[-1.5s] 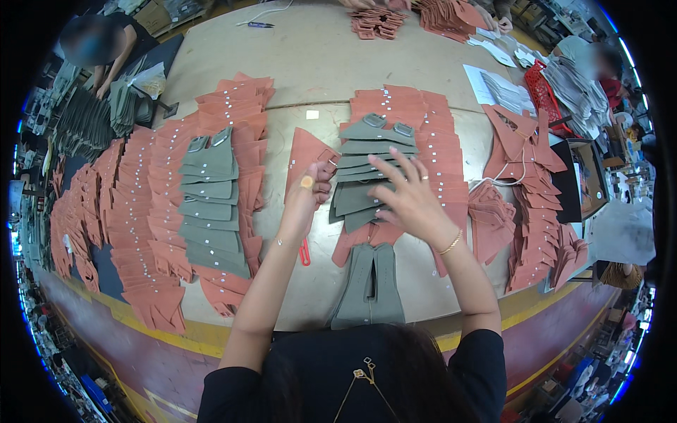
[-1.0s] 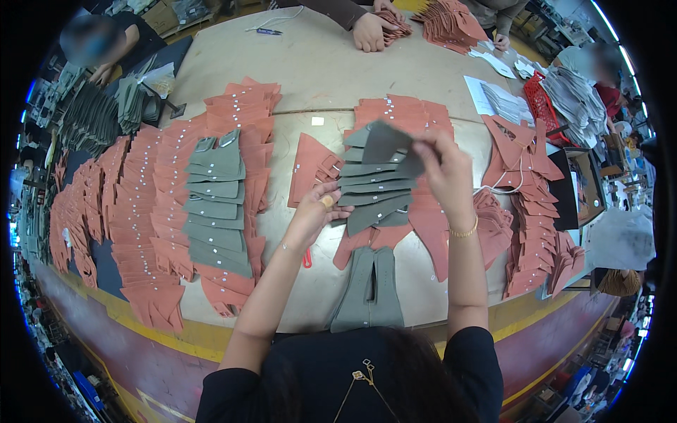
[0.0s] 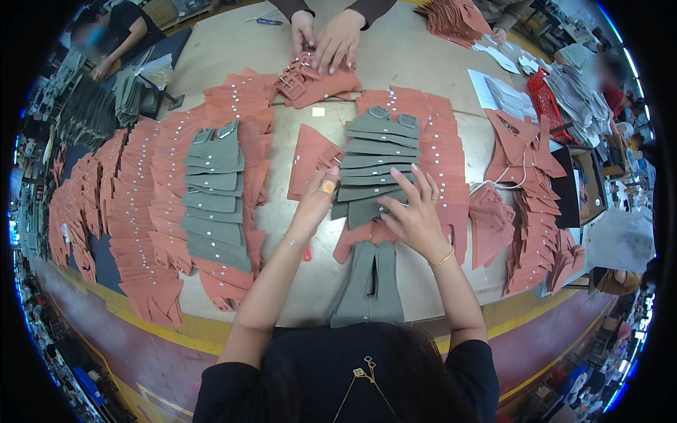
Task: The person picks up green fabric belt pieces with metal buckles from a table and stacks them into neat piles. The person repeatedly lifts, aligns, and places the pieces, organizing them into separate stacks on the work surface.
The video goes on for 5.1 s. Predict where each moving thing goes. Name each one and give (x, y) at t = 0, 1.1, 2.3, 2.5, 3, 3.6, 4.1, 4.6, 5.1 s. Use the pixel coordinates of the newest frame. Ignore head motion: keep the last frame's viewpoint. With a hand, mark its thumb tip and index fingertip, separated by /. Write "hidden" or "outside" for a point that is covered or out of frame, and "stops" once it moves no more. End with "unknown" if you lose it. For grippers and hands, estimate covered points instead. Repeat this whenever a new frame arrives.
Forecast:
stack of green slotted belt pieces: (369, 288) (369, 288) (369, 288) (369, 288) (369, 288) (369, 288) (370, 292) (349, 252) (262, 262)
green belt piece with buckles: (372, 190) (377, 195) (367, 196) (365, 201) (369, 207) stops
thin green tie string: hidden hidden hidden hidden hidden hidden (372, 314) (389, 283) (293, 283)
left hand: (335, 171)/(340, 174) (351, 177)/(353, 174) (343, 207)/(341, 188) (345, 215)/(342, 190) (338, 225)/(335, 189) (332, 262)/(327, 246) (367, 304)/(360, 284) (363, 301)/(347, 257) (270, 293)/(250, 261)
right hand: (386, 215)/(385, 205) (405, 216)/(419, 207) (384, 201)/(386, 196) (380, 206)/(384, 202) (405, 232)/(404, 225) (406, 287)/(411, 278) (382, 301)/(396, 285) (383, 297)/(406, 286) (315, 296)/(322, 283)

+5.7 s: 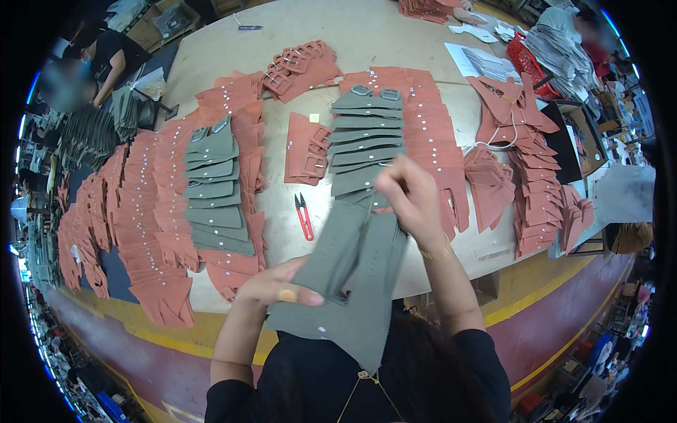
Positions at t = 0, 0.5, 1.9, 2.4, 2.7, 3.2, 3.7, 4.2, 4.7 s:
stack of green slotted belt pieces: (347, 283) (319, 267) stops
green belt piece with buckles: hidden hidden hidden hidden hidden (361, 151) (361, 151) (361, 151) (363, 133)
left hand: (319, 304)/(339, 263) (305, 279)/(303, 257) (179, 210)/(193, 201) (180, 188)/(202, 179) (176, 192)/(198, 184) (182, 213)/(208, 206) (188, 240)/(214, 233) (198, 260)/(218, 253) (208, 244)/(212, 241)
right hand: (379, 179)/(386, 186) (441, 223)/(448, 224) (387, 163)/(378, 149) (381, 162)/(375, 147) (381, 160)/(376, 147) (382, 157)/(378, 146) (383, 158)/(378, 146) (384, 156)/(379, 145) (389, 134)/(388, 125)

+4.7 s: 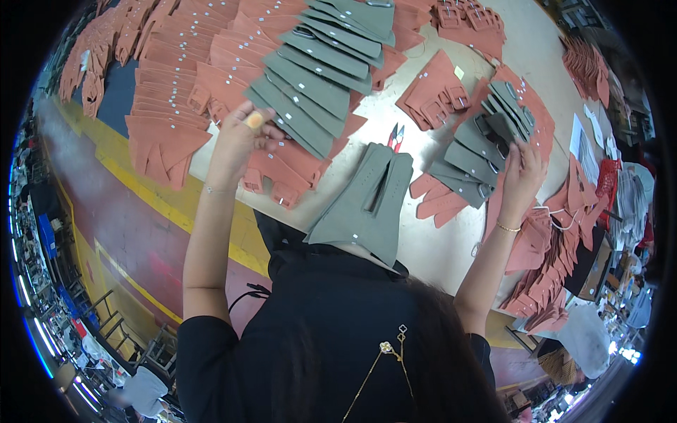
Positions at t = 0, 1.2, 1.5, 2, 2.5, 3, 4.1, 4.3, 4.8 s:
green belt piece with buckles: (499, 129) (397, 155) (365, 202) (401, 202) (543, 94) (527, 24) (523, 37) stops
left hand: (269, 109)/(274, 108) (322, 228)/(308, 235) (329, 226)/(321, 229) (325, 172)/(337, 192) (341, 194)/(342, 195) (334, 188)/(330, 195) (340, 201)/(338, 203) (340, 195)/(340, 198) (301, 152)/(309, 155)
right hand: (512, 147)/(516, 140) (414, 192)/(409, 175) (368, 237)/(362, 218) (441, 226)/(431, 207) (564, 123)/(563, 97) (539, 40)/(540, 33) (492, 150)/(495, 131) (489, 154)/(493, 139) (490, 147)/(492, 136)

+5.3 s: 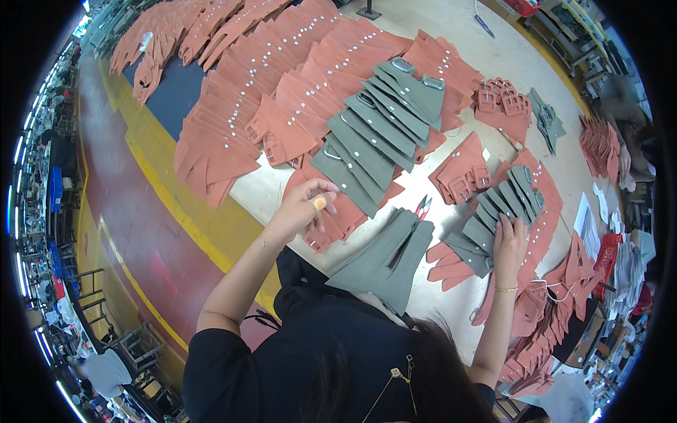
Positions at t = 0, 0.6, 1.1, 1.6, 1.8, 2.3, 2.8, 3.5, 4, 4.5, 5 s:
green belt piece with buckles: (492, 209) (492, 209) (492, 209) (516, 184) (425, 163) (424, 211) (436, 214) (395, 244) (407, 247) (567, 113) (544, 123)
green belt piece with buckles: (362, 151) (362, 151) (362, 151) (386, 144) (411, 169) (419, 216) (432, 217) (394, 249) (407, 255) (568, 116) (545, 124)
left hand: (333, 195)/(334, 192) (326, 182)/(328, 180) (344, 127)/(353, 137) (383, 139)/(388, 143) (422, 187)/(420, 191) (368, 246)/(367, 248) (354, 268)/(347, 256) (366, 258)/(368, 249) (376, 238)/(390, 248) (358, 240)/(359, 245) (354, 245)/(353, 248)
right hand: (500, 224)/(503, 214) (500, 225)/(503, 216) (500, 225)/(502, 217) (531, 203)/(531, 197) (441, 205)/(444, 185) (444, 235)/(442, 218) (458, 244)/(454, 225) (403, 276)/(403, 265) (419, 283)/(414, 255) (588, 133)/(585, 119) (552, 149)/(552, 133)

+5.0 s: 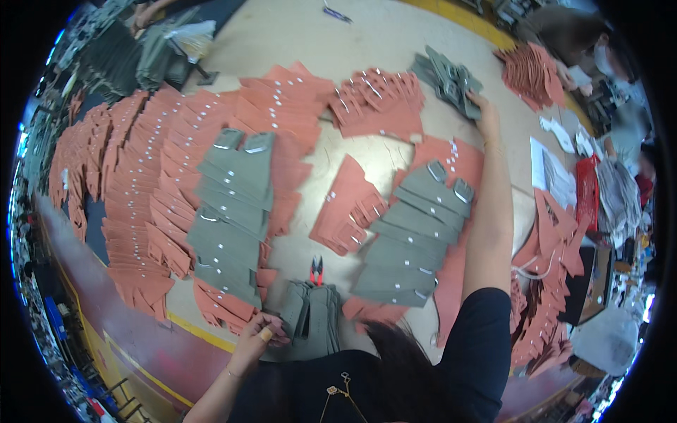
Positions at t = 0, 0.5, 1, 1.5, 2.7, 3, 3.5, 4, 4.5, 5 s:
green belt piece with buckles: hidden (419, 203) (419, 203) (419, 203) (419, 203) (419, 203) (419, 203) (419, 203) (419, 203) (436, 184)
left hand: (275, 322)/(278, 323) (281, 328)/(282, 326) (265, 330)/(272, 326) (266, 337)/(270, 332) (264, 334)/(267, 328) (264, 333)/(267, 327) (265, 332)/(268, 326) (267, 333)/(271, 327) (254, 324)/(260, 315) (211, 270)/(224, 263)
right hand: (473, 107)/(466, 89) (456, 185)/(452, 167) (446, 199)/(445, 176) (445, 197)/(445, 175) (431, 213)/(435, 191) unknown

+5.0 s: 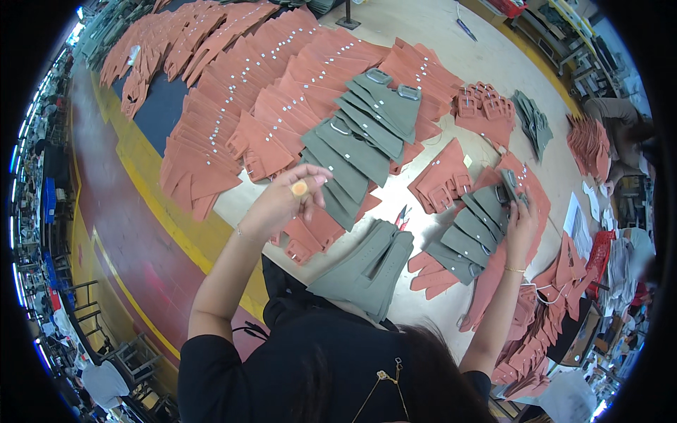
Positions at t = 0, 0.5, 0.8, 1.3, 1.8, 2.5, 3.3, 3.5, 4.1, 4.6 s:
green belt piece with buckles: (511, 187) (513, 188) (395, 144) (426, 222) (391, 245) (424, 266) (535, 132) (533, 127) (540, 147) (540, 147)
green belt piece with buckles: (369, 129) (373, 136) (386, 150) (424, 225) (389, 247) (420, 270) (534, 134) (532, 130) (539, 149) (539, 149)
left hand: (321, 175)/(331, 176) (358, 115)/(361, 121) (395, 161)/(395, 169) (342, 265)/(337, 259) (338, 280)/(330, 273) (358, 258)/(354, 268) (356, 254)/(356, 254) (361, 254)/(358, 256) (341, 257)/(343, 256) (336, 270)/(338, 263)
right hand: (514, 204)/(516, 197) (526, 202)/(529, 187) (433, 173)/(433, 143) (443, 254)/(442, 225) (403, 276)/(401, 254) (440, 281)/(432, 264) (547, 149)/(548, 137) (544, 165)/(540, 146) (523, 194)/(527, 178) (485, 220)/(505, 200)

